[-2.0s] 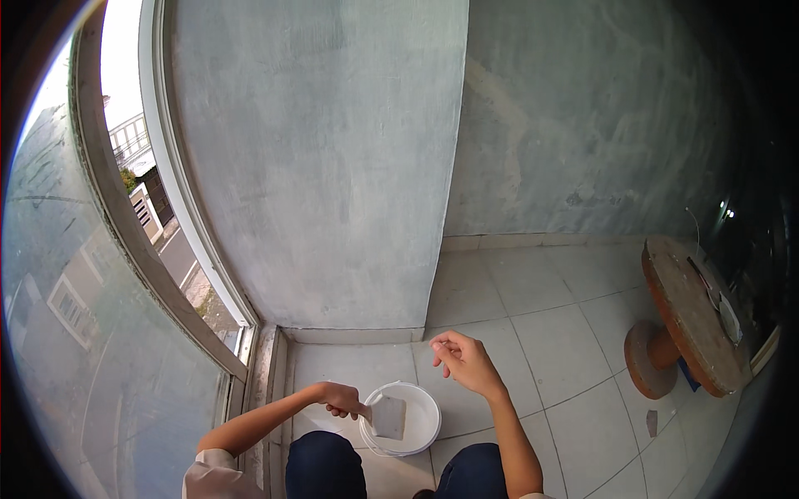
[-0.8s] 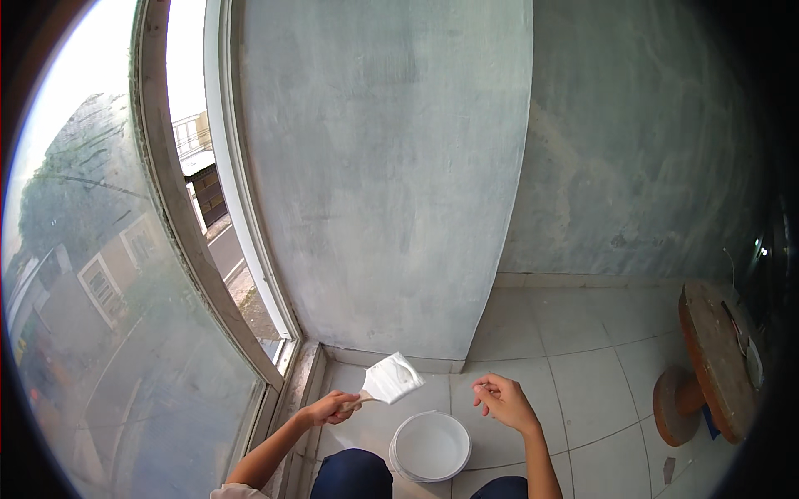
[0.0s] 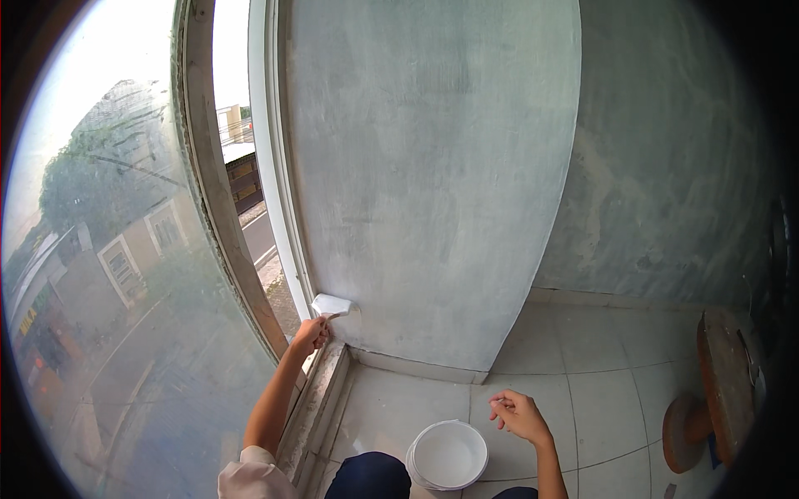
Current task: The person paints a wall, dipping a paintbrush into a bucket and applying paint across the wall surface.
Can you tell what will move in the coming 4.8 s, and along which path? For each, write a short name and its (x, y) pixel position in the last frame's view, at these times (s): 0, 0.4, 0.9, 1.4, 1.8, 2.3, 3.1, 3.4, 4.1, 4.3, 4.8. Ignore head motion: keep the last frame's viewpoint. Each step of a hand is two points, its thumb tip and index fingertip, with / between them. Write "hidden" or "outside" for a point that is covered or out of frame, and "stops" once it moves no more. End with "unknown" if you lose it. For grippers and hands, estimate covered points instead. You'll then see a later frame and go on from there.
wide paintbrush with wooden handle: (327, 311) (321, 315) (343, 353) (328, 340) (339, 350) (339, 362) (366, 373) (357, 364) (338, 358) (336, 349) (317, 277)
left hand: (324, 316)/(326, 327) (313, 327)/(318, 339) (343, 358)/(345, 365) (326, 349)/(329, 359) (336, 352)/(338, 360) (336, 368)/(340, 376) (357, 391)/(365, 396) (341, 414)/(342, 411) (317, 413)/(316, 408) (319, 412)/(318, 408) (327, 407)/(326, 402)
right hand: (496, 404)/(494, 405) (493, 406)/(492, 407) (491, 408)/(490, 409) (487, 410)/(486, 409) (484, 412)/(484, 412) (464, 416)/(464, 419) (364, 386)/(361, 394) (351, 374)/(347, 380) (331, 369)/(326, 377) (330, 355)/(321, 367) (296, 289)/(291, 302)

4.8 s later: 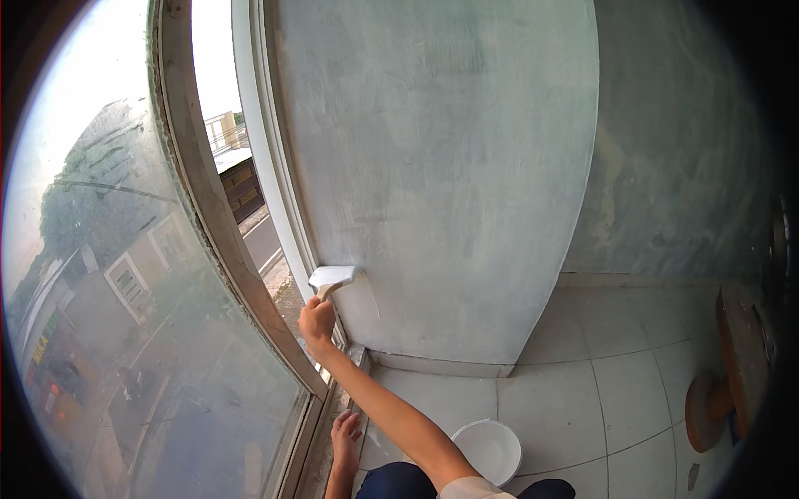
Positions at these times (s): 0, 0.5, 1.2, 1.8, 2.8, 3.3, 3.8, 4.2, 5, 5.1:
wide paintbrush with wooden handle: (327, 283) (316, 247) (347, 291) (341, 194) (504, 446) (474, 451) (490, 455) (485, 448) (384, 336) (372, 318)
left hand: (350, 419)/(348, 412) (340, 412)/(334, 399) (361, 404)/(351, 395) (339, 417)/(329, 404) (363, 417)/(355, 402) (329, 465)/(316, 433) (428, 400)/(418, 381) (414, 394)/(405, 374) (346, 386)/(336, 366) (339, 385)/(329, 367)
right hand: (307, 298)/(302, 312) (308, 280)/(303, 296) (341, 292)/(335, 299) (339, 229)/(337, 244) (522, 449)/(519, 458) (490, 454)/(492, 462) (492, 460)/(490, 467) (482, 467)/(477, 473) (373, 340)/(361, 350) (359, 321)/(349, 327)

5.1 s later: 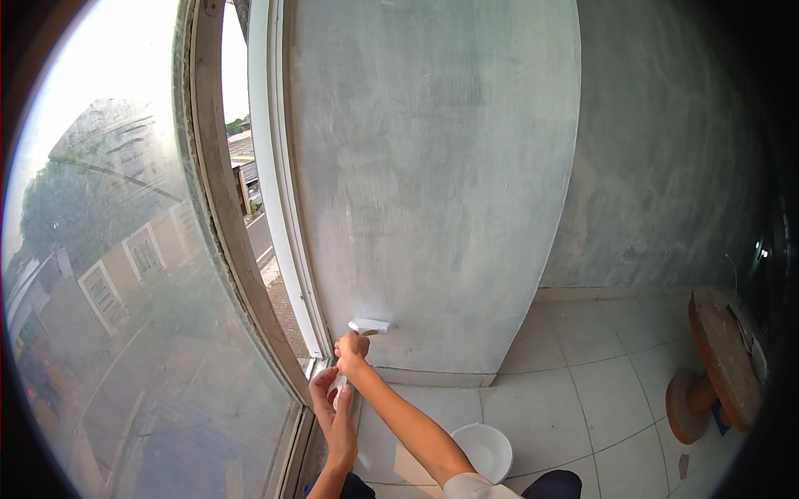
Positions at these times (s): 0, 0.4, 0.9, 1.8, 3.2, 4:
wide paintbrush with wooden handle: (366, 328) (337, 219) (376, 314) (366, 276) (371, 387) (336, 320)
left hand: (347, 389)/(335, 372) (337, 386)/(327, 369) (331, 388)/(324, 370) (346, 389)/(339, 369) (344, 387)/(336, 369) (329, 391)/(325, 374)
right hand: (353, 331)/(343, 337) (320, 238)/(310, 249) (367, 339)/(365, 348) (361, 310)/(355, 322) (367, 394)/(360, 402) (328, 344)/(322, 352)

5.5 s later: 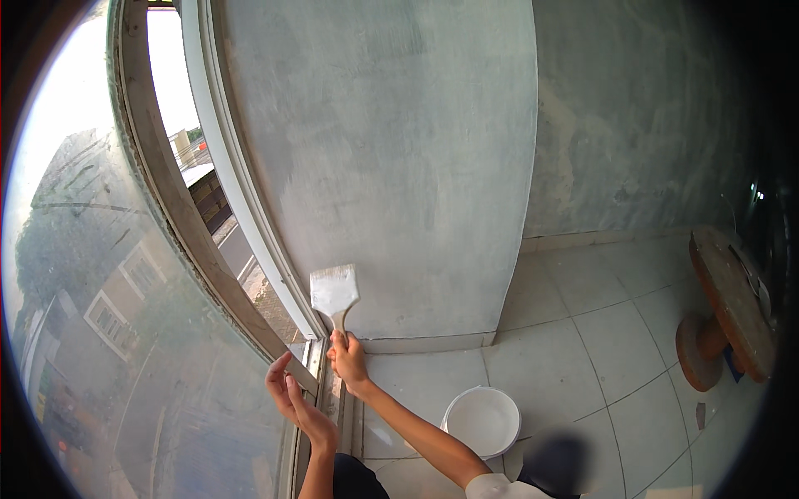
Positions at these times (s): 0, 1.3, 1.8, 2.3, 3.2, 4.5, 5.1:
wide paintbrush with wooden handle: (336, 304) (393, 326) (377, 332) (348, 174) (491, 421) (415, 281) (376, 122)
left hand: (287, 380)/(284, 360) (306, 372)/(301, 355) (322, 361)/(319, 347) (331, 351)/(329, 338) (353, 368)/(351, 353) (359, 362)/(355, 349) (353, 362)/(350, 349)
right hand: (335, 330)/(330, 341) (386, 332)/(383, 340) (367, 336)/(367, 342) (312, 178)/(317, 170) (506, 412)/(515, 418) (406, 297)/(408, 298) (363, 130)/(362, 123)

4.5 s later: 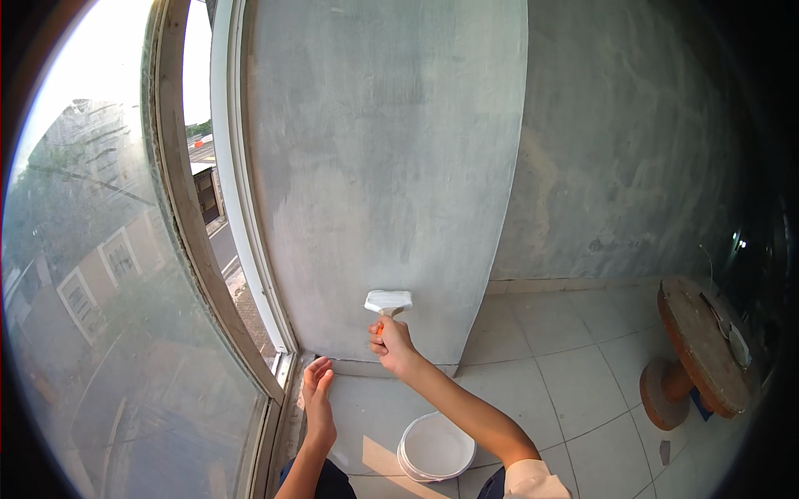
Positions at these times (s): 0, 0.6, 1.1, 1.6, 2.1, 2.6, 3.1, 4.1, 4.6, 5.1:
wide paintbrush with wooden handle: (388, 307) (371, 161) (406, 257) (382, 245) (355, 140) (369, 332) (400, 300) (406, 368) (462, 347) (461, 337)
left hand: (330, 372)/(328, 361) (324, 372)/(323, 361) (324, 375)/(323, 363) (325, 373)/(325, 360) (323, 376)/(322, 364) (313, 377)/(314, 362) (315, 376)/(315, 361) (343, 379)/(339, 367) (323, 381)/(324, 366) (326, 378)/(325, 366)
right hand: (379, 320)/(381, 321) (360, 167)/(360, 161) (403, 285)/(397, 298) (391, 244)/(390, 238) (341, 159)/(337, 162) (366, 350)/(361, 361) (393, 307)/(393, 301) (390, 377)/(389, 377) (467, 363)/(464, 371) (463, 340)/(461, 340)

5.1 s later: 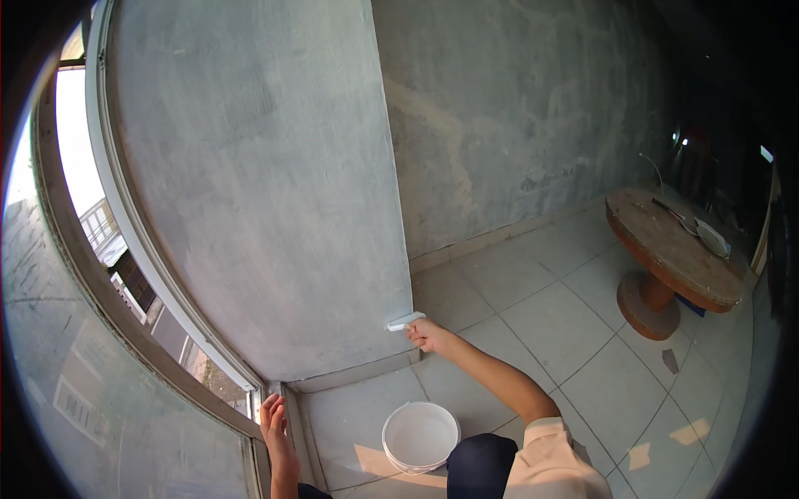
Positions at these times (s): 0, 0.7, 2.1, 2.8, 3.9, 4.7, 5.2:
wide paintbrush with wooden handle: (407, 323) (419, 351) (427, 346) (378, 197) (418, 352) (375, 135) (389, 158)
right hand: (410, 326)/(408, 327) (457, 348)/(462, 364) (454, 359)/(456, 371) (391, 188)/(395, 184) (427, 358)/(427, 370) (398, 123)/(392, 120) (415, 158)/(404, 161)

